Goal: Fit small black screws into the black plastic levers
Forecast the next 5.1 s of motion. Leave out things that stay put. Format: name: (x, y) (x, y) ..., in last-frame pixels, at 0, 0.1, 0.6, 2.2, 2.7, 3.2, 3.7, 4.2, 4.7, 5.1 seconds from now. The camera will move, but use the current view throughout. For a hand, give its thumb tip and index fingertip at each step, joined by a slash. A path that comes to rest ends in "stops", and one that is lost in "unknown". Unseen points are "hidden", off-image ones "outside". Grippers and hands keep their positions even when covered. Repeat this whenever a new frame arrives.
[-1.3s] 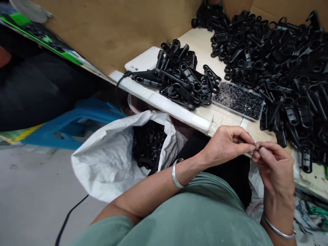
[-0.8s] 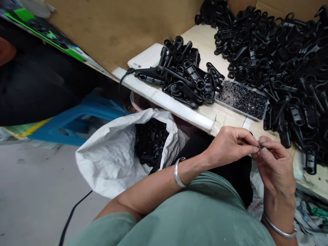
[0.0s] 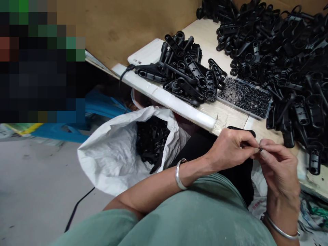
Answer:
black plastic lever: (241, 131) (241, 131) (241, 131) (241, 131) (248, 134) (248, 139) (246, 138) (246, 139) (246, 140) (244, 138)
small black screw: (260, 148) (260, 148) (258, 147) (257, 145) (257, 145) (253, 141) (248, 140) (251, 139) hidden hidden
left hand: (258, 150)/(260, 155) (258, 150)/(259, 154) (255, 148)/(258, 154) (255, 147)/(261, 146) (240, 135)/(244, 136) (240, 138)/(250, 137) (237, 139)/(251, 136) (237, 140)/(251, 138) (236, 138)/(251, 138) (239, 138)/(250, 134)

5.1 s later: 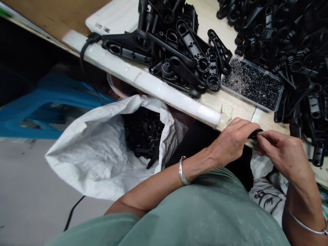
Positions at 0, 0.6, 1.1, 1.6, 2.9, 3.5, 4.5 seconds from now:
black plastic lever: (253, 134) (254, 135) (258, 132) (261, 133) (321, 90) hidden hidden
left hand: (247, 135)/(260, 130) (249, 135)/(260, 133) (254, 135)/(263, 128) (258, 139)/(267, 133) (210, 86)/(213, 89) (223, 84)/(223, 84) (217, 79)/(219, 82)
right hand: (258, 137)/(254, 141) (250, 135)/(260, 138) (262, 138)/(273, 128) (259, 135)/(267, 126) (290, 104)/(295, 81) (227, 71)/(218, 58) (236, 92)/(232, 80)

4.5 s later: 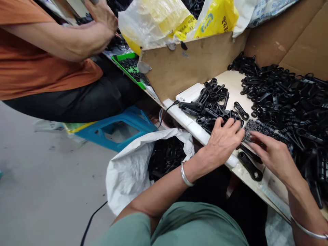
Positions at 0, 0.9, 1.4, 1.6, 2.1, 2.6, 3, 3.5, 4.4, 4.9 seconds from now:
black plastic lever: (241, 111) (241, 111) (244, 108) (250, 108) (276, 192) (267, 183) (268, 183) (267, 183) (266, 182) (263, 180)
left hand: (237, 134)/(238, 135) (232, 142)/(231, 143) (239, 141)/(237, 143) (238, 140)/(235, 142) (249, 158)/(244, 162) (258, 172)/(253, 172) (257, 175)/(253, 180) (262, 179)/(254, 181) (260, 181)/(254, 180) (247, 160)/(244, 162)
right hand: (250, 144)/(248, 135) (245, 139)/(239, 138) (243, 114)/(244, 110) (250, 121)/(252, 111) (284, 204)/(280, 191) (269, 190)/(269, 177) (290, 205)/(286, 196) (272, 188)/(265, 186) (273, 194)/(267, 194) (269, 181)/(266, 175)

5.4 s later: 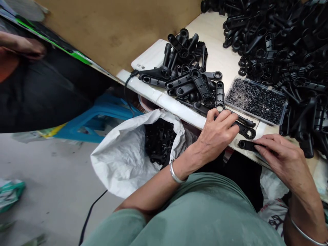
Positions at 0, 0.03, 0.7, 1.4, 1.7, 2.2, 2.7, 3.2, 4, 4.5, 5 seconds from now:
left hand: (236, 127)/(232, 131) (236, 127)/(232, 131) (235, 129)/(231, 135) (233, 122)/(235, 125) (232, 123)/(233, 127) (231, 125)/(232, 129) (232, 124)/(232, 129) (233, 124)/(233, 128) (230, 124)/(235, 129) stops
right hand: (256, 146)/(252, 143) (257, 146)/(252, 143) (255, 127)/(253, 122) (256, 128)/(251, 126) (254, 127)/(250, 126) (253, 125)/(248, 125) (251, 125)/(245, 123) (250, 124)/(245, 125) stops

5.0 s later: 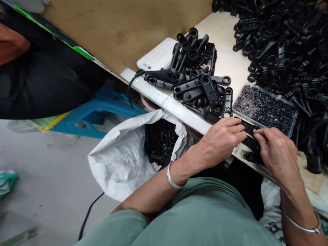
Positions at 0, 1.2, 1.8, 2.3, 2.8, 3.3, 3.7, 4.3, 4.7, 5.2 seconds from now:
small black screw: hidden hidden hidden hidden (296, 125) (298, 140) (297, 151) (298, 163) (294, 166) (288, 162)
left hand: (237, 135)/(242, 139) (238, 135)/(241, 138) (237, 120)/(236, 126) (262, 98)/(259, 107) (259, 99)/(262, 105) (279, 127)/(285, 122) (287, 148)/(293, 142) (289, 161)/(295, 153) (293, 168)/(297, 158) (291, 165)/(288, 155)
right hand: (257, 134)/(253, 135) (263, 137)/(255, 133) (263, 115)/(261, 112) (277, 116)/(272, 112) (299, 125)/(291, 125) (300, 144)/(298, 135) (300, 157)/(299, 149) (299, 168)/(306, 164) (292, 168)/(298, 164) (284, 164)/(290, 164)

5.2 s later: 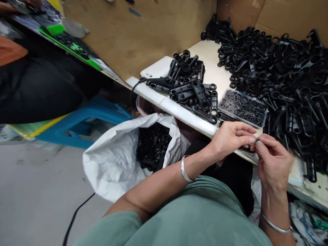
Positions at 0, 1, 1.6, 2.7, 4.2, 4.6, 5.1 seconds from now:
black plastic lever: hidden (247, 147) (246, 149) (248, 150) (248, 152) (290, 163) (319, 114)
small black screw: (257, 139) (262, 143) (252, 150) (251, 150) hidden hidden hidden
left hand: (258, 141)/(257, 134) (247, 142)/(250, 141) (240, 153)/(236, 153) (238, 153)/(235, 157) (244, 160)/(246, 162) (240, 143)/(242, 143) (231, 128)/(228, 136)
right hand: (255, 142)/(259, 141) (263, 142)/(263, 141) (257, 153)/(253, 154) (251, 151)/(250, 157) (251, 152)/(256, 144) (296, 158)/(299, 143) (326, 120)/(323, 102)

